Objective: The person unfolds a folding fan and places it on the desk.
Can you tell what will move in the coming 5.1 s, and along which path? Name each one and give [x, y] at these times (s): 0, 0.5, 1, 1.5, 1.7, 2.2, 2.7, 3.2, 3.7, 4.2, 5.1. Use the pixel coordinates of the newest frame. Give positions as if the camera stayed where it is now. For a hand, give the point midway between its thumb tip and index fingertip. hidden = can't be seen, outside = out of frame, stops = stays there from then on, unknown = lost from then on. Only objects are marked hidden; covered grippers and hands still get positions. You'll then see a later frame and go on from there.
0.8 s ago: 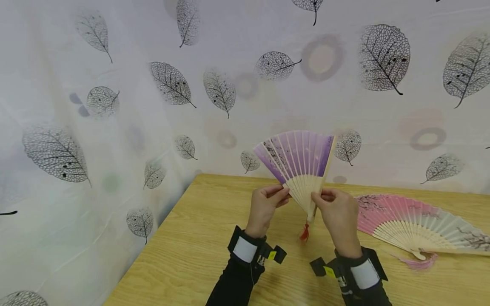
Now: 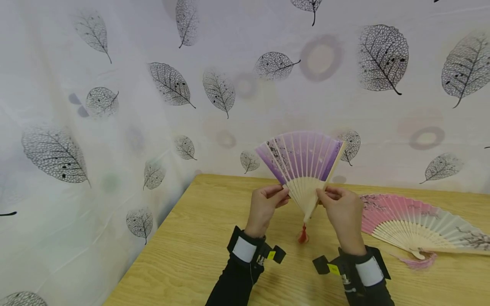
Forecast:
left hand: [288, 189] [287, 188] [286, 188] [284, 187] [284, 186] [283, 186] [282, 185] [285, 186] [282, 185] stops

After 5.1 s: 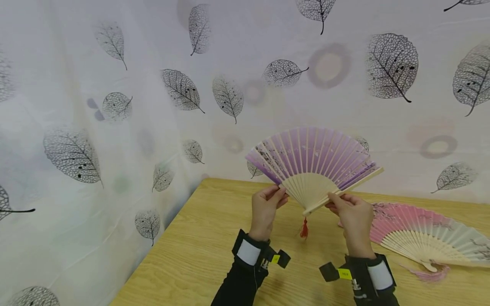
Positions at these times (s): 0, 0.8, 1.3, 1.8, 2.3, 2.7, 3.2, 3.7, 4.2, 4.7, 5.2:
purple folding fan with red tassel: [311, 167] [308, 165] [307, 164] [304, 163] [304, 162] [302, 161] [301, 161] [300, 159] [299, 157] [297, 155] [296, 153]
left hand: [285, 187] [282, 186] [280, 184] [277, 183] [276, 183] [274, 182] [273, 181] [271, 181] [268, 179] stops

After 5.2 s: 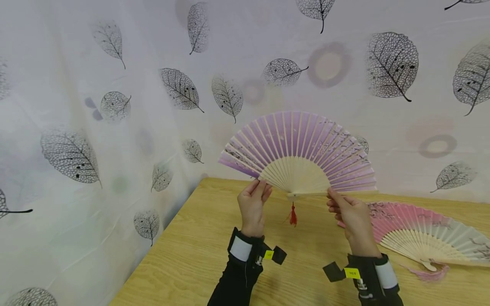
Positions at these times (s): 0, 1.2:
purple folding fan with red tassel: [296, 153] [267, 195]
left hand: [264, 179] [243, 209]
right hand: [328, 192] [294, 217]

